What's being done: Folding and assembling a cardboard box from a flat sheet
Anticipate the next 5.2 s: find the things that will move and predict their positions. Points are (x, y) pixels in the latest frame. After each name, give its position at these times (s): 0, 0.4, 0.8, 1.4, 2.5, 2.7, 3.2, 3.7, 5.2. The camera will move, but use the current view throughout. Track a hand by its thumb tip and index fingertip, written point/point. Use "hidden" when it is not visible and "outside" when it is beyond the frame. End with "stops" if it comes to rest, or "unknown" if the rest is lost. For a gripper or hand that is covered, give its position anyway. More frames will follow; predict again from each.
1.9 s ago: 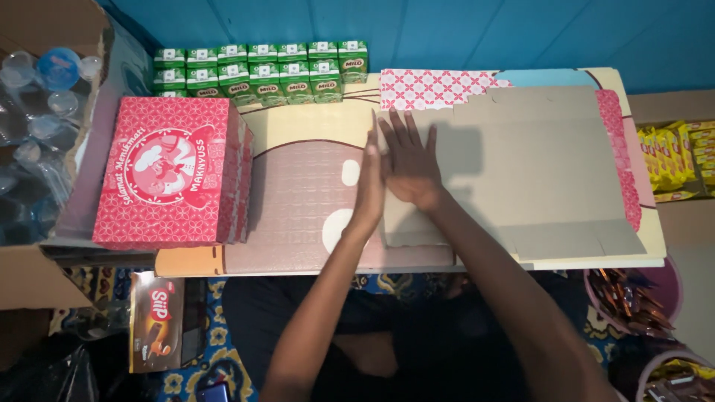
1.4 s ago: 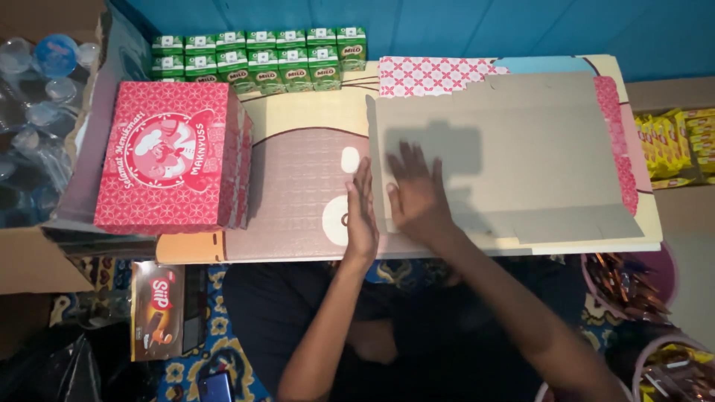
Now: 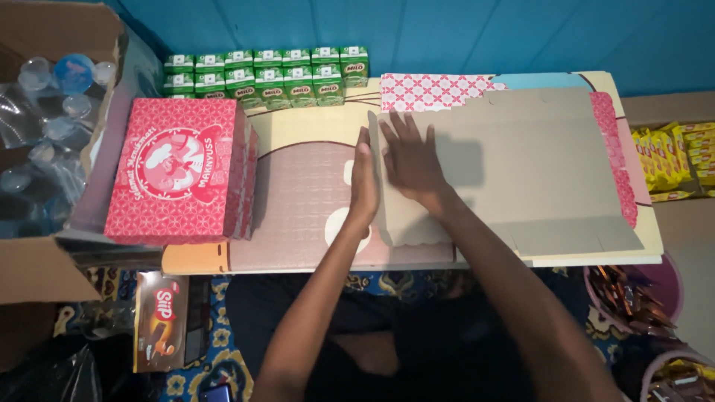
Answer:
flat die-cut cardboard box sheet: (499, 175) (501, 170) (503, 170) (501, 172) (502, 172) (501, 172) (503, 172) (498, 183) (372, 255)
left hand: (361, 144)/(361, 128) (390, 138)/(381, 119) (423, 149)/(396, 125) (386, 176)/(374, 151) (387, 217)/(379, 172) (386, 224)/(376, 177) (390, 223)/(382, 177) (381, 213)/(375, 188) (245, 308)/(222, 293)
right hand: (384, 150)/(380, 122) (386, 154)/(379, 122) (389, 160)/(381, 124) (386, 150)/(380, 120) (384, 150)/(380, 122) (385, 149)/(380, 121) (384, 150)/(380, 121) (389, 157)/(382, 125) (230, 342)/(208, 336)

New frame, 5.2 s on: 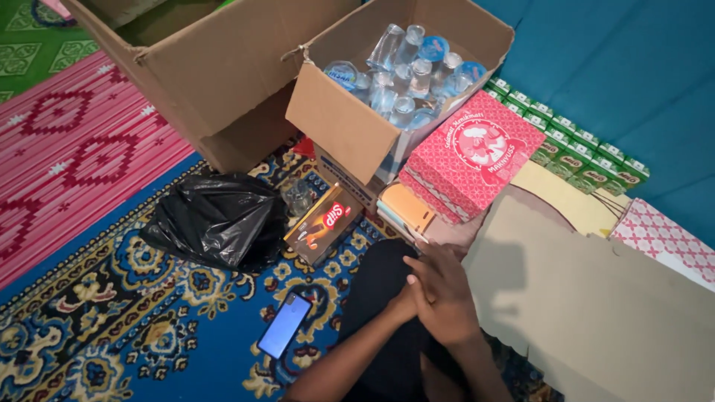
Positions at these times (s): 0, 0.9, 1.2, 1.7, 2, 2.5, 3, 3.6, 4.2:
flat die-cut cardboard box sheet: (598, 313) (588, 330) (593, 328) (659, 359) (683, 358) (688, 358) (687, 361) (683, 361) (693, 364)
left hand: (433, 264)/(429, 241) (478, 260)/(480, 262) (498, 273)/(495, 252) (565, 282)/(561, 254) (571, 278)/(567, 252) (595, 250)/(583, 227) (617, 275)/(604, 247) (553, 297)/(560, 248) (543, 334)/(578, 284)
right hand: (413, 276)/(408, 259) (521, 295)/(521, 274) (556, 316)/(571, 294) (596, 340)/(619, 326) (623, 338)/(648, 321) (580, 259)/(594, 236) (565, 273)/(589, 241) (573, 261)/(588, 237) (574, 260)/(589, 237)

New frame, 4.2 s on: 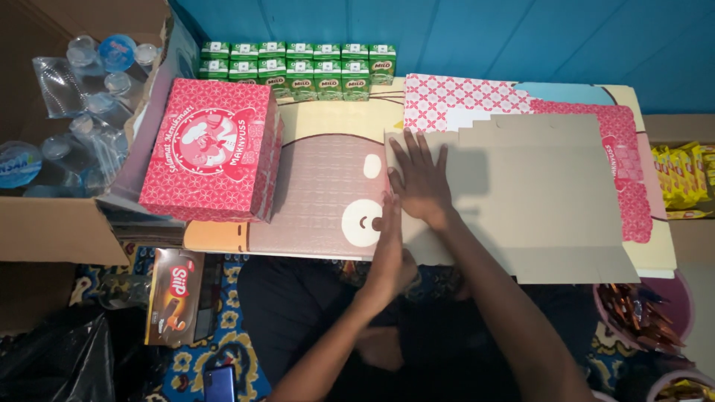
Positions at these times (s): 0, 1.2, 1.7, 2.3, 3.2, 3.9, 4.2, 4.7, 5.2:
left hand: (401, 255)/(396, 195) (368, 156)/(368, 130) (368, 154)/(372, 128) (370, 154)/(374, 140) (371, 148)/(372, 139) (373, 142)/(371, 139) (373, 159)/(376, 139) (375, 166)/(377, 137) (389, 217)/(361, 170)

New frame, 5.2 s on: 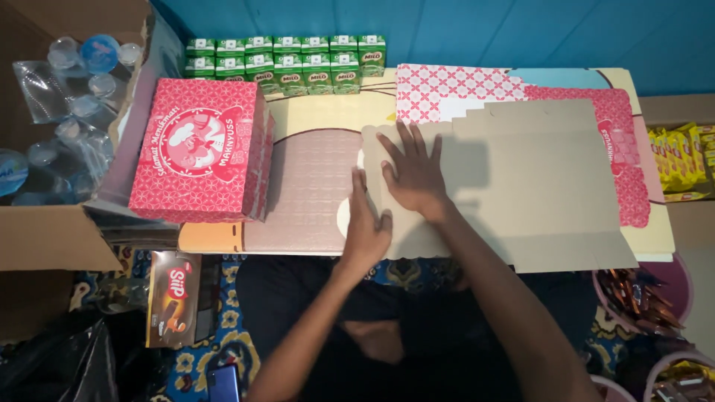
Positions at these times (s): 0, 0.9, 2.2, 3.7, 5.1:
flat die-cut cardboard box sheet: (492, 185) (495, 184) (492, 186) (507, 223) (483, 198)
left hand: (384, 215)/(354, 168) (389, 234)/(367, 170) (373, 255)/(379, 236) (388, 302)/(390, 271) (557, 227)/(560, 183)
right hand: (384, 164)/(378, 136) (383, 163)/(379, 137) (410, 200)/(404, 178) (448, 291)/(471, 273) (507, 296)/(490, 282)

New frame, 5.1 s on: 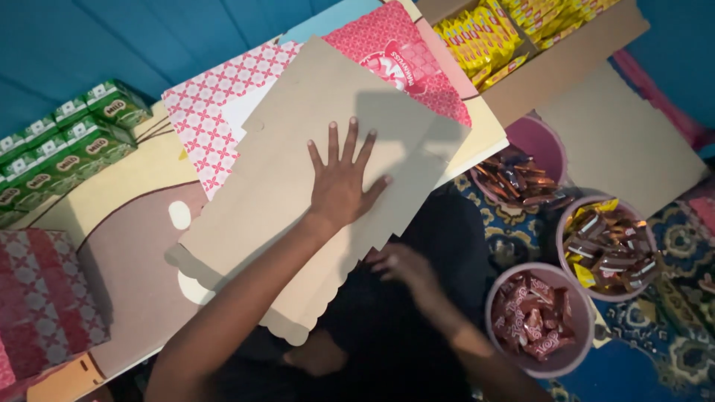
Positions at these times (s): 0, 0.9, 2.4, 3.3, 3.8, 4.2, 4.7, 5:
left hand: (389, 179)/(374, 133) (391, 180)/(375, 134) (389, 179)/(373, 132) (370, 170)/(361, 133) (296, 249)/(284, 207) (299, 246)/(285, 206) stops
right hand: (390, 260)/(379, 249) (403, 223)/(398, 221) (441, 170)/(442, 181) (447, 198)/(447, 183) (341, 307)/(340, 295) (337, 310)/(331, 310) (325, 311)/(321, 313) (332, 311)/(328, 312)

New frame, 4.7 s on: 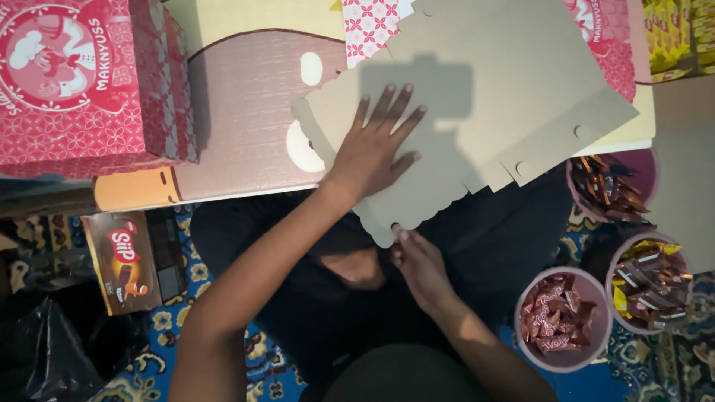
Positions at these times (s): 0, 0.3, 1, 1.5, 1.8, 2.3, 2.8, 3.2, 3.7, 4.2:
flat die-cut cardboard box sheet: (463, 100) (465, 100) (472, 153) (478, 217) (478, 228) (511, 242) (512, 229) (503, 179) (420, 96) (437, 85)
left hand: (419, 156)/(425, 108) (419, 154)/(425, 110) (412, 163)/(414, 123) (404, 97)/(387, 66) (396, 96)/(370, 70) (366, 120)/(369, 115) (293, 159)/(299, 151) (361, 219)/(311, 177) (347, 178)/(298, 166) (384, 191)/(338, 180)
right hand: (401, 231)/(392, 231) (402, 234)/(395, 234) (441, 221)/(460, 204) (489, 268)/(505, 244) (501, 282)/(514, 258) (587, 329)/(581, 281) (623, 238)/(603, 196) (593, 148)/(598, 78) (512, 36)/(493, 21) (515, 18)/(471, 25)

